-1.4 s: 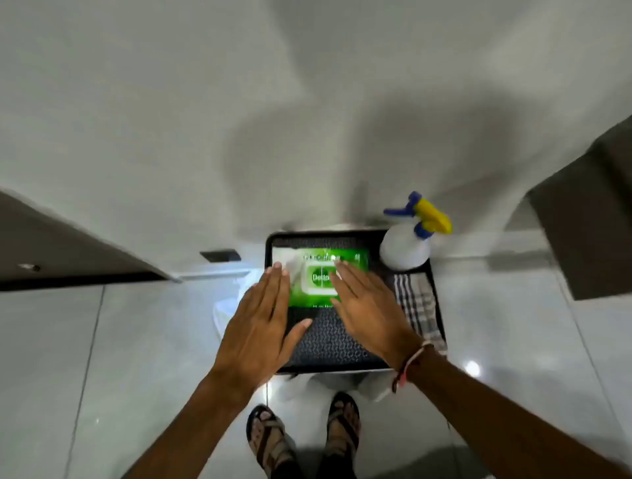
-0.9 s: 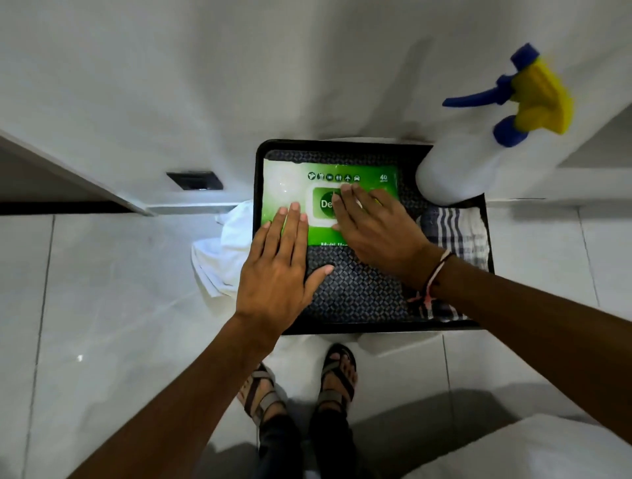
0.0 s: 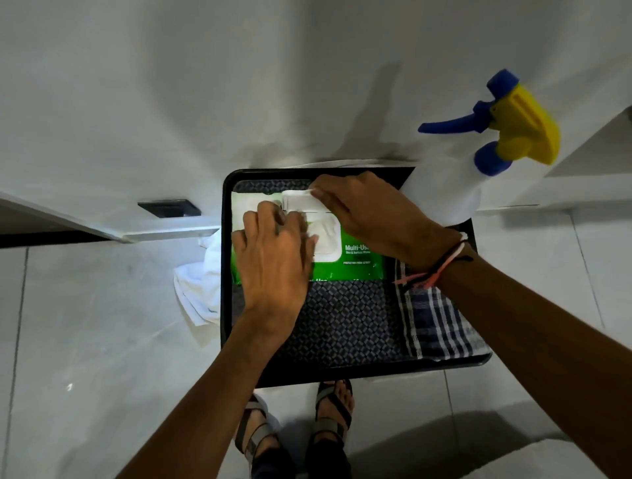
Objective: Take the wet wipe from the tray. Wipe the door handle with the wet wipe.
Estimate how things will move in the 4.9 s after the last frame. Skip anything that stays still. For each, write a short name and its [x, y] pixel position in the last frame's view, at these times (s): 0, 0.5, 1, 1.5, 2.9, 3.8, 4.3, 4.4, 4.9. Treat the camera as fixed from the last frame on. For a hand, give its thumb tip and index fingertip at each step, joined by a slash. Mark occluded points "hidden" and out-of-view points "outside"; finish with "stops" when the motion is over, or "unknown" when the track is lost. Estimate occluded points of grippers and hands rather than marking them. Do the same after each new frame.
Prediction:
green Dettol wipes pack with flip lid: [308, 237] [275, 234] hidden hidden hidden hidden hidden hidden hidden
left hand: [309, 235]/[292, 222] [54, 253]/[33, 224] unknown
right hand: [314, 189]/[314, 195] [81, 183]/[105, 186] unknown

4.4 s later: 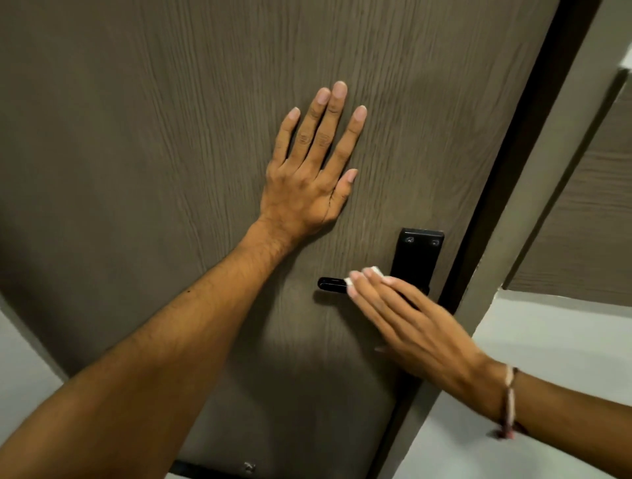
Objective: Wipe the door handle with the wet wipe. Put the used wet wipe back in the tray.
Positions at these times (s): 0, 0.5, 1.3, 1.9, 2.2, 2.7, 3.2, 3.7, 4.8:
white folded wet wipe: [363, 279] [334, 279] [384, 286] [356, 278] [424, 289] [347, 276] [417, 283] [338, 269] outside
left hand: [347, 160]/[346, 105] [349, 161]/[347, 103] [346, 163]/[345, 107] [342, 164]/[340, 107] [343, 162]/[342, 105] [346, 164]/[345, 105] [347, 163]/[344, 104] [350, 162]/[343, 107] outside
right hand: [384, 329]/[360, 273] [379, 316]/[336, 281] [411, 343]/[390, 281] [385, 354]/[362, 282] [437, 349]/[426, 279] [356, 360]/[348, 287] [348, 317]/[413, 281] [317, 303]/[326, 271] outside

